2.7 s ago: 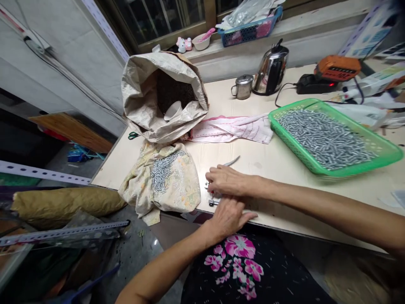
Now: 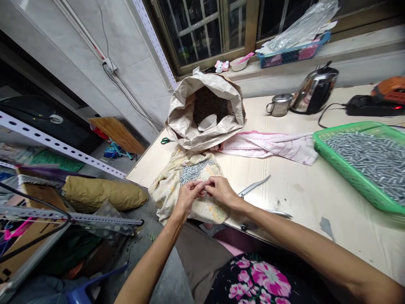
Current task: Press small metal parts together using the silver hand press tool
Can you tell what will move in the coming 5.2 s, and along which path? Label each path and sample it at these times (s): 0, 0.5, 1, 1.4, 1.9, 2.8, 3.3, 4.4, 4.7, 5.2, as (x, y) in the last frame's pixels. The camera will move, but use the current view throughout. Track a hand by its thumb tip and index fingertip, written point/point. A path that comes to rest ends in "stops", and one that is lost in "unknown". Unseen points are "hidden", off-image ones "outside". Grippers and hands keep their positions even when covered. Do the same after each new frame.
silver hand press pliers: (249, 203) (249, 203) (249, 203) (249, 203) (249, 203) (258, 204) stops
left hand: (206, 184)/(204, 185) (204, 180)/(202, 184) (207, 186)/(205, 185) (209, 185)/(205, 186) (201, 184)/(198, 184) (254, 214)/(245, 218) (253, 216)/(243, 217) (252, 219)/(243, 221) (250, 220)/(243, 222) (248, 219)/(241, 225)
right hand: (205, 187)/(205, 191) (202, 180)/(200, 181) (203, 183)/(203, 183) (204, 182)/(206, 183) (219, 181)/(217, 178) (288, 215)/(280, 220) (286, 212)/(282, 221) (279, 220)/(268, 190) (280, 220)/(270, 191) (279, 216)/(271, 193)

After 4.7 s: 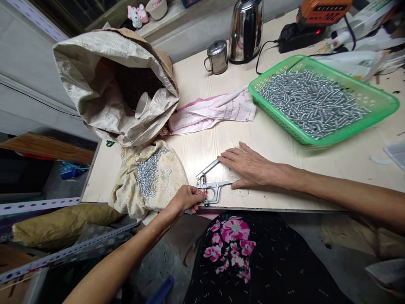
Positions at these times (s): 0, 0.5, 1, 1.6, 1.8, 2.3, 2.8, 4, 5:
silver hand press pliers: (213, 181) (213, 182) (220, 175) (220, 174) (219, 172) (212, 176) (205, 177) (211, 179) (211, 178)
left hand: (208, 197)/(203, 201) (206, 197)/(202, 204) (229, 184)/(230, 163) (235, 174)/(228, 176) (232, 178)/(230, 165) (250, 208)/(242, 181) (171, 187)/(174, 181) (203, 188)/(201, 190) (204, 189)/(201, 194)
right hand: (232, 187)/(218, 164) (229, 184)/(219, 166) (239, 187)/(235, 167) (232, 172)/(238, 174) (234, 178)/(233, 165) (220, 153)/(219, 152) (191, 190)/(193, 191) (224, 181)/(224, 187) (228, 186)/(218, 157)

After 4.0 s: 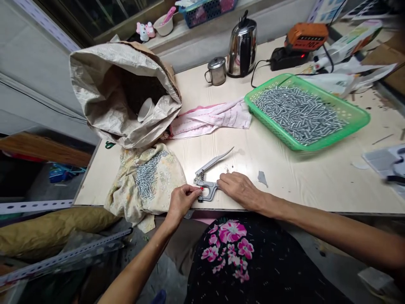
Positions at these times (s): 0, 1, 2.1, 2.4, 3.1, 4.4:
left hand: (202, 190)/(200, 192) (203, 191)/(200, 197) (223, 187)/(223, 167) (225, 180)/(222, 175) (247, 206)/(241, 181) (152, 183)/(155, 186)
right hand: (223, 183)/(223, 189) (226, 188)/(217, 160) (232, 192)/(227, 167) (231, 177)/(232, 174) (224, 154)/(227, 154) (234, 152)/(234, 147)

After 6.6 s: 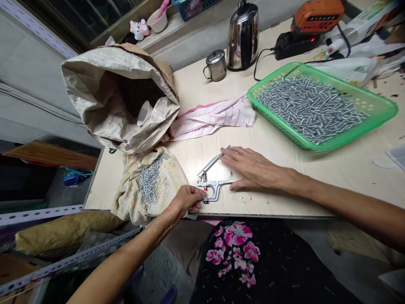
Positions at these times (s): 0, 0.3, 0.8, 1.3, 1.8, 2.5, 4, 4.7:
left hand: (211, 194)/(206, 198) (212, 194)/(205, 198) (217, 189)/(212, 178) (229, 177)/(226, 171) (239, 191)/(233, 171) (192, 202)/(195, 196) (207, 193)/(203, 196) (209, 194)/(204, 198)
right hand: (230, 189)/(222, 165) (234, 186)/(220, 160) (234, 181)/(230, 172) (233, 171)/(233, 172) (230, 164)/(229, 158) (205, 193)/(210, 193) (228, 182)/(228, 189) (226, 182)/(228, 187)

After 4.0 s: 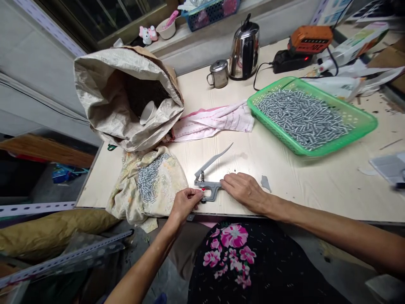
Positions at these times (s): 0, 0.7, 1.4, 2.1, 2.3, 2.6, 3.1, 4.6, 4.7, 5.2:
left hand: (207, 192)/(202, 195) (208, 193)/(203, 197) (206, 193)/(202, 199) (229, 184)/(226, 170) (230, 181)/(224, 174) (229, 176)/(223, 176) (235, 200)/(233, 181) (157, 182)/(159, 185) (160, 181)/(162, 183) (171, 181)/(170, 177)
right hand: (227, 182)/(227, 189) (225, 183)/(226, 187) (227, 182)/(221, 169) (230, 184)/(230, 169) (228, 179)/(231, 173) (224, 175)/(233, 176) (230, 168)/(230, 164) (197, 188)/(197, 187) (199, 188)/(198, 187) (189, 182)/(191, 184)

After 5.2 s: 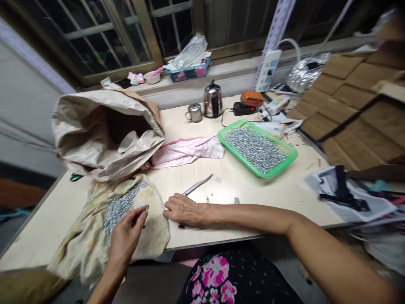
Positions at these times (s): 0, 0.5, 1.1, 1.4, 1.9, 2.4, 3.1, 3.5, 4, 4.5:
left hand: (150, 211)/(148, 207) (182, 216)/(180, 218) (187, 216)/(181, 222) (189, 220)/(181, 224) (191, 220)/(181, 227) (191, 220)/(179, 229) (204, 206)/(203, 197) (203, 204)/(204, 194) (223, 230)/(218, 208) (227, 234)/(219, 209)
right hand: (169, 211)/(171, 214) (216, 191)/(219, 190) (211, 207)/(212, 214) (213, 206)/(213, 214) (210, 214)/(199, 186) (210, 210)/(197, 191) (212, 203)/(211, 196) (210, 202)/(208, 190) (201, 184)/(200, 179) (189, 201)/(187, 202)

